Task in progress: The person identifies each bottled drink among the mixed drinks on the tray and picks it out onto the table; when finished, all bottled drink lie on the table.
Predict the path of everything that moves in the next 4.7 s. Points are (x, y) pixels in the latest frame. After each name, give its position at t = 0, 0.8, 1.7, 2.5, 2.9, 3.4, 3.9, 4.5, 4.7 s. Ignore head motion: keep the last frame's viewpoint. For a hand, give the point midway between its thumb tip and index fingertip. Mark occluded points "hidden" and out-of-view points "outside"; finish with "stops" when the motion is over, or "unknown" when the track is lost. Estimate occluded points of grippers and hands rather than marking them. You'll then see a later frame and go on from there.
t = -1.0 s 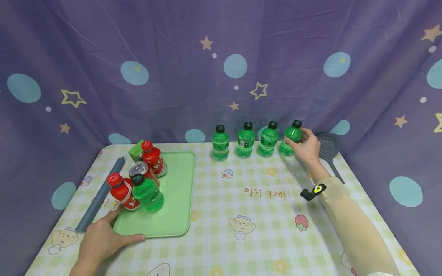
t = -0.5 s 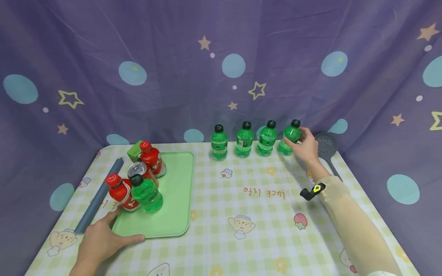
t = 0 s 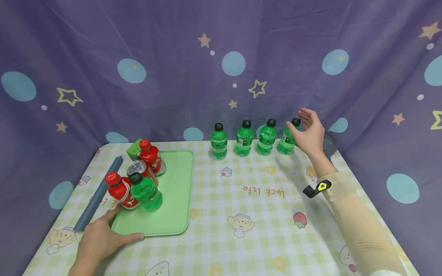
small red drink bottle: (152, 158) (152, 158) (152, 158) (152, 158) (152, 158) (151, 157) (152, 157) (164, 147) (172, 147)
right hand: (288, 115) (236, 104) (185, 114) (155, 135) (147, 146) (144, 151) (143, 152) (158, 143) (164, 142)

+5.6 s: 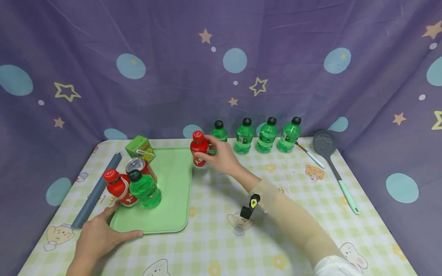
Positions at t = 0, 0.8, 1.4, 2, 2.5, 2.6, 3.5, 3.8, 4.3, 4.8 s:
small red drink bottle: (200, 150) (217, 156) stops
right hand: (192, 146) (210, 151) (211, 154) (211, 154) (208, 138) (206, 136) (166, 137) (155, 143) (143, 159) (138, 174)

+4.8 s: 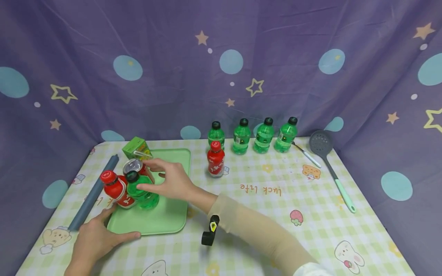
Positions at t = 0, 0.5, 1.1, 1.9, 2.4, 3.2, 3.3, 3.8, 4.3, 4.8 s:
green soda bottle with black cap: (142, 190) (141, 189) (142, 188) (146, 181) (162, 172) (212, 157) (219, 154) (242, 148) (249, 151) (247, 155)
right hand: (135, 175) (132, 184) (130, 186) (135, 179) (153, 170) (204, 152) (211, 150) (237, 143) (244, 145) (241, 148)

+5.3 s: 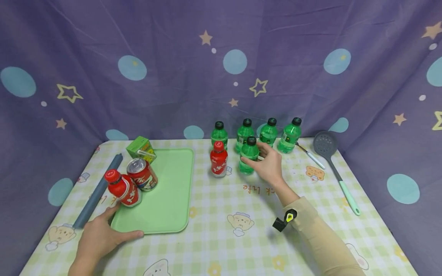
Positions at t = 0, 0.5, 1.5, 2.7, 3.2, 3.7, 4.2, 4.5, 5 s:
right hand: (244, 150) (243, 152) (232, 126) (125, 151) (107, 165) (102, 175) (105, 179) (103, 180) (105, 184)

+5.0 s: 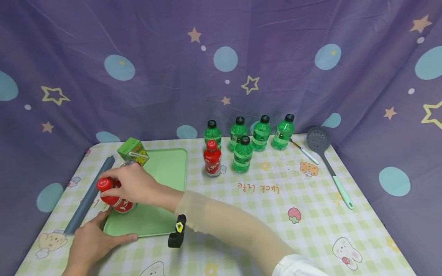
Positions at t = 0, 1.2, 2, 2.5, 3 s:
small red drink bottle: (117, 195) (181, 168) (243, 160) (268, 157) (273, 150)
right hand: (94, 189) (165, 154) (235, 146) (262, 144) (269, 136)

